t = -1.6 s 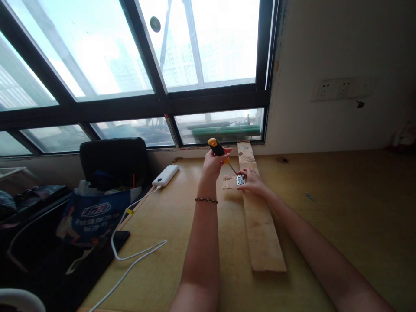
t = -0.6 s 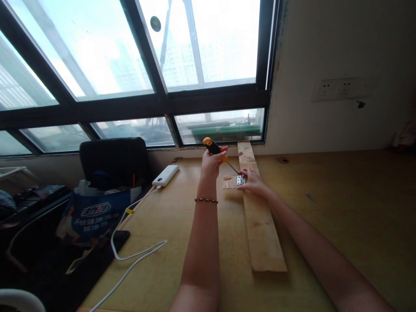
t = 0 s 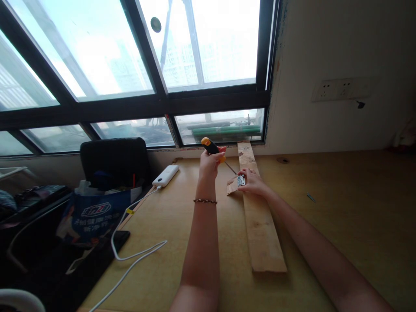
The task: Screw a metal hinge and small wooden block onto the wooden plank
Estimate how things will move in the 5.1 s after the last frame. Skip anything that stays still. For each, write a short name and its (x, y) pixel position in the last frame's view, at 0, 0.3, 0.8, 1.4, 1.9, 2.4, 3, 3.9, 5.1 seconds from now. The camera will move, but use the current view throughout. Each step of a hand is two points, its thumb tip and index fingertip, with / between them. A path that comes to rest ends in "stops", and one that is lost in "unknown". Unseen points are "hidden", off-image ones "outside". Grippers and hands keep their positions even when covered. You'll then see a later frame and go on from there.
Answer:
black and yellow screwdriver: (218, 153) (218, 153) (221, 153) (226, 154) (228, 154) (233, 153) (241, 153) (239, 156) (245, 166)
left hand: (225, 153)/(220, 149) (226, 153)/(220, 149) (229, 153)/(223, 149) (235, 154)/(230, 150) (236, 155)/(232, 151) (243, 156)/(238, 153) (247, 159)/(242, 153) (252, 159)/(238, 150) (248, 174)/(255, 169)
right hand: (239, 189)/(239, 175) (239, 188)/(241, 170) (242, 184)/(245, 169) stops

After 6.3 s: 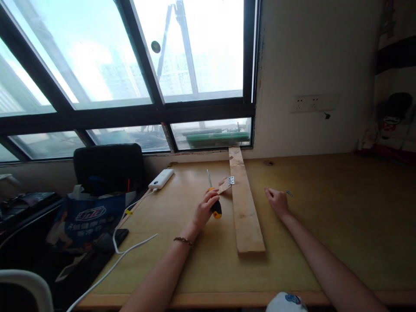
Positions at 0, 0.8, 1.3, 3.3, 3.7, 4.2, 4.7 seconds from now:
left hand: (216, 199)/(223, 198) (208, 205)/(215, 202) (208, 205)/(215, 203) (203, 198)/(210, 198) stops
right hand: (266, 189)/(270, 200) (267, 190)/(273, 201) (267, 190)/(273, 200) outside (175, 306)/(181, 276) outside/(184, 291) unknown

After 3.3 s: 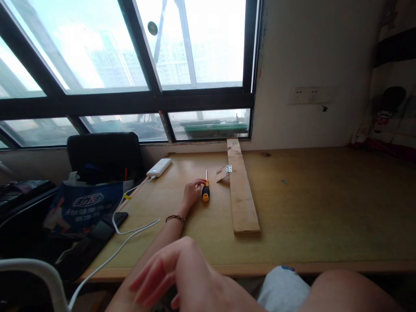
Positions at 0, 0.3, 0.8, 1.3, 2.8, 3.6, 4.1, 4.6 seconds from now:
right hand: (161, 288)/(147, 271) (182, 246)/(186, 231) (181, 270)/(188, 240) unknown

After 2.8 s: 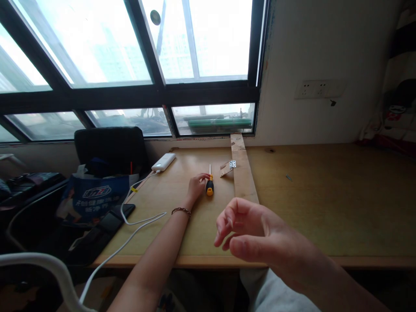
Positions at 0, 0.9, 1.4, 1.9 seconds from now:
right hand: (229, 254)/(232, 231) (226, 275)/(239, 246) unknown

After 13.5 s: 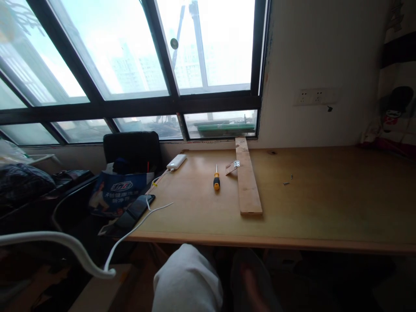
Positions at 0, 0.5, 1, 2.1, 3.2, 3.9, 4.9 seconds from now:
small metal screw: (287, 184) (287, 184) (287, 184) (282, 179) (236, 163) (235, 163) hidden

